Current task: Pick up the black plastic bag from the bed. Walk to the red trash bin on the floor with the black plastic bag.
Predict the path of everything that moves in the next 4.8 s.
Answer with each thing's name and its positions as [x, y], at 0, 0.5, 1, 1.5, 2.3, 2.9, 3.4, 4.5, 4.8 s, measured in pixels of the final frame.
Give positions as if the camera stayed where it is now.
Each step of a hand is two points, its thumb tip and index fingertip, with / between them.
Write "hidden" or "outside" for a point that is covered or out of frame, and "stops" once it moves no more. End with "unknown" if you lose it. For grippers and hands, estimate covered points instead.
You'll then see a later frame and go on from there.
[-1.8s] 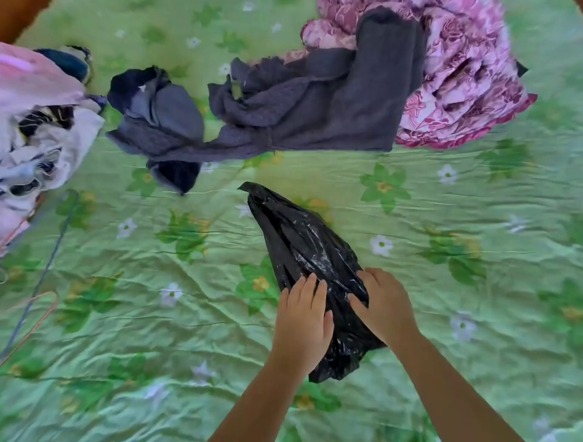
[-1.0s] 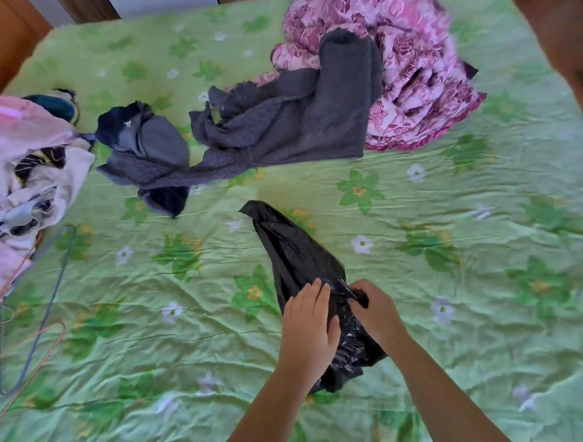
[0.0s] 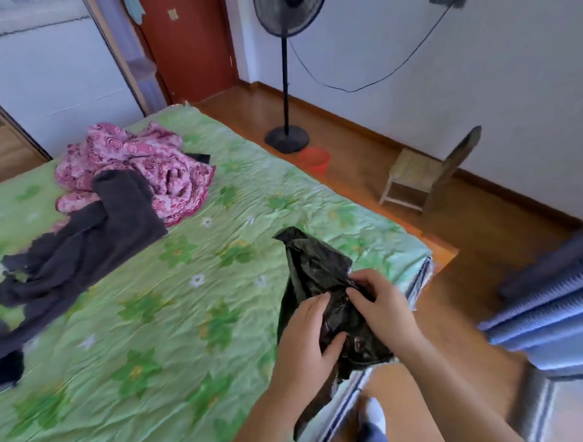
black plastic bag: [332, 314] [548, 271] outside [553, 128] [486, 86] [451, 81] [385, 61] [330, 91] [329, 117]
left hand: [346, 329]/[332, 290] [537, 265]/[545, 262] [570, 205]/outside [504, 120]/[513, 114] [458, 75]/[466, 69] [426, 72]/[433, 67] [362, 53]/[367, 47] [328, 76]/[319, 82] [322, 111]/[323, 110]
right hand: [346, 288]/[345, 278] [558, 248]/[570, 237] outside [514, 111]/[515, 102] [462, 77]/[461, 71] [434, 68]/[431, 64] [371, 49]/[369, 44] [319, 86]/[320, 86] [322, 105]/[322, 106]

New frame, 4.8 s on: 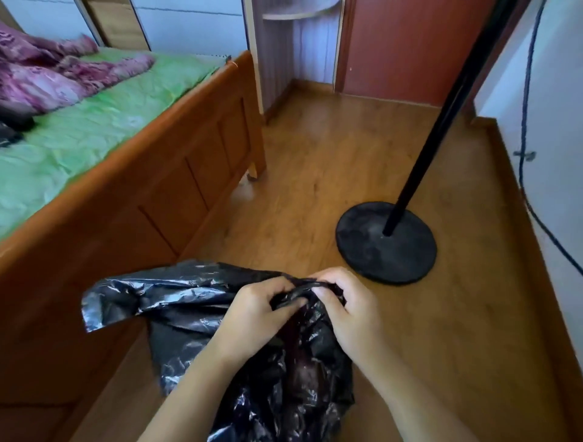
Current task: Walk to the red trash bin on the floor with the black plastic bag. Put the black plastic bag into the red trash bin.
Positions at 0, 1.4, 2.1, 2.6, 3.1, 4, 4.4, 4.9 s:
black plastic bag: [264, 355] [301, 394] [301, 370] [301, 354] [315, 350] [325, 358] [314, 350] [299, 348]
left hand: [306, 299]/[299, 305] [281, 361]/[304, 338] [290, 335]/[296, 322] [295, 328]/[295, 309] [276, 338]/[277, 328] [301, 320]/[308, 307] [306, 322]/[298, 295] [264, 315]/[267, 310]
right hand: [314, 285]/[310, 288] [298, 371]/[279, 348] [319, 336]/[312, 323] [318, 322]/[304, 300] [327, 323]/[321, 298] [333, 332]/[326, 311] [316, 322]/[308, 313] [304, 324]/[303, 298]

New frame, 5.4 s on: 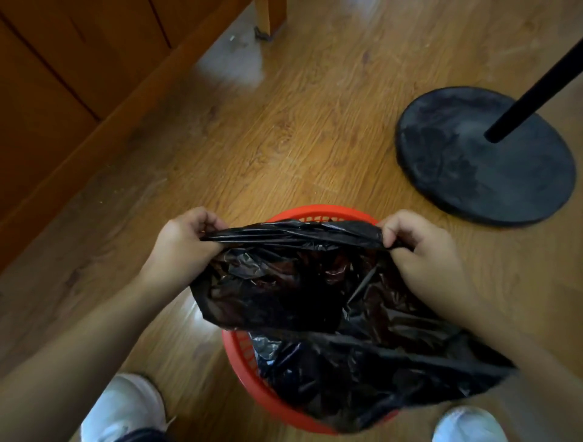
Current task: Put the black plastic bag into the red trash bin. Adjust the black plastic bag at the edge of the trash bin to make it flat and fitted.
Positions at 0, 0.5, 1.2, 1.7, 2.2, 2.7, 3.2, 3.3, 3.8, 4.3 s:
black plastic bag: [332, 314] [343, 316] [344, 294] [325, 255] [326, 263] [319, 267] [339, 269] [339, 266] [338, 268] [333, 266]
red mesh trash bin: [319, 319] [319, 319] [319, 319] [329, 277] [340, 282] [348, 298] [348, 298] [348, 298] [354, 290] [345, 285]
left hand: [226, 241]/[230, 232] [305, 227]/[298, 220] [276, 230]/[281, 224] [255, 208]/[253, 200] [340, 325]/[339, 310] [301, 373]/[308, 329] [293, 349]/[298, 323] [325, 355]/[326, 327] [325, 358]/[329, 334] [282, 327]/[298, 326]
right hand: [393, 253]/[384, 247] [378, 226]/[370, 202] [389, 258]/[392, 220] [382, 295]/[382, 230] [387, 297]/[370, 253] [391, 349]/[369, 337] [390, 365]/[372, 360] [388, 369]/[369, 359] [401, 342]/[388, 311] [411, 318]/[406, 314]

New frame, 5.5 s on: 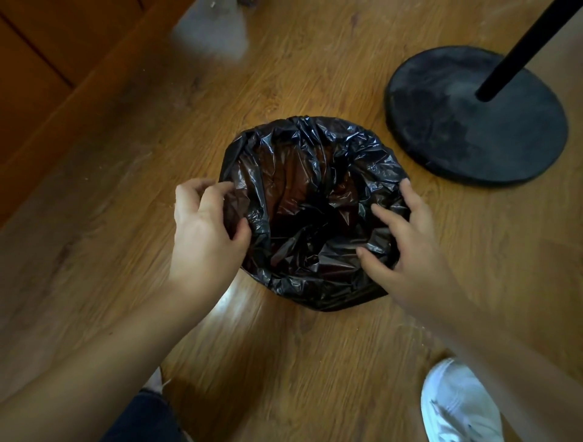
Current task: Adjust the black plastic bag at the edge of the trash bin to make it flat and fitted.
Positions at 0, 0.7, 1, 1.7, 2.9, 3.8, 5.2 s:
black plastic bag: [314, 211] [328, 219] [335, 217] [337, 220] [376, 261] [356, 244] [344, 211]
red mesh trash bin: [314, 213] [327, 221] [334, 219] [335, 223] [372, 265] [353, 247] [339, 215]
left hand: [244, 214]/[231, 180] [236, 212]/[243, 203] [227, 209]/[241, 214] [232, 213]/[238, 226] [281, 248]/[295, 233] [270, 222]/[261, 196] [269, 255]/[253, 235]
right hand: [356, 248]/[366, 202] [367, 251]/[384, 206] [314, 289]/[316, 248] [332, 299]/[322, 256] [328, 312]/[331, 285] [300, 333]/[289, 273] [310, 300]/[298, 269]

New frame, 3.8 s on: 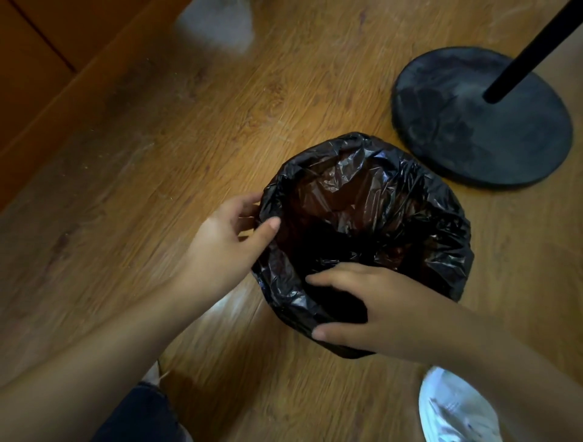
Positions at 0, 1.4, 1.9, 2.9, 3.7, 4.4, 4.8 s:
black plastic bag: [363, 242] [351, 208] [358, 226] [383, 288] [366, 307] [350, 306] [357, 314]
red mesh trash bin: [363, 243] [351, 210] [358, 228] [385, 290] [368, 309] [351, 309] [358, 317]
left hand: [276, 216]/[267, 190] [274, 250]/[258, 229] [281, 248]/[277, 231] [301, 262]/[317, 215] [302, 246]/[322, 205] [286, 236]/[303, 200] [297, 243]/[316, 207]
right hand: [305, 330]/[294, 268] [314, 296]/[302, 265] [302, 308]/[291, 272] [283, 294]/[287, 262] [304, 324]/[317, 279] [316, 307]/[328, 267] [290, 329]/[302, 293]

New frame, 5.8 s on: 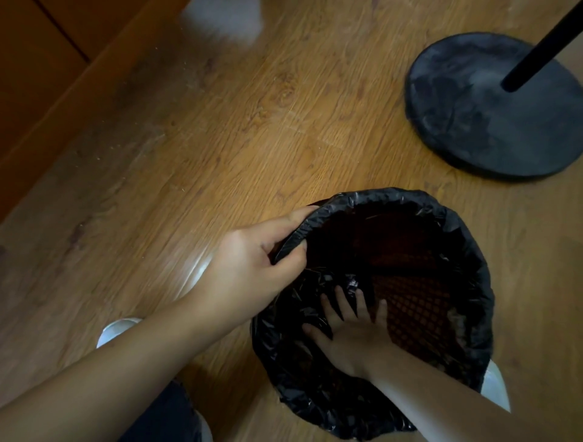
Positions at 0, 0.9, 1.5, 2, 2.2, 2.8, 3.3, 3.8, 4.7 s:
black plastic bag: [375, 310] [364, 211] [363, 182] [358, 184] [352, 181] [344, 180] [337, 181] [339, 181] [333, 185]
red mesh trash bin: [375, 312] [361, 213] [361, 184] [356, 185] [351, 183] [342, 182] [337, 183] [339, 183] [333, 187]
left hand: [309, 243]/[333, 208] [273, 209]/[263, 195] [311, 230]/[280, 192] [333, 266]/[326, 257] [303, 253]/[302, 247] [324, 266]/[330, 253] [279, 252]/[291, 245] [321, 268]/[323, 251] [328, 270]/[321, 258]
right hand: [303, 325]/[323, 290] [338, 276]/[343, 248] [369, 274]/[368, 258] [362, 277]/[362, 253] [380, 271]/[379, 251] [340, 268]/[344, 256] [363, 265]/[360, 249] [341, 262]/[347, 251] [332, 266]/[341, 253]

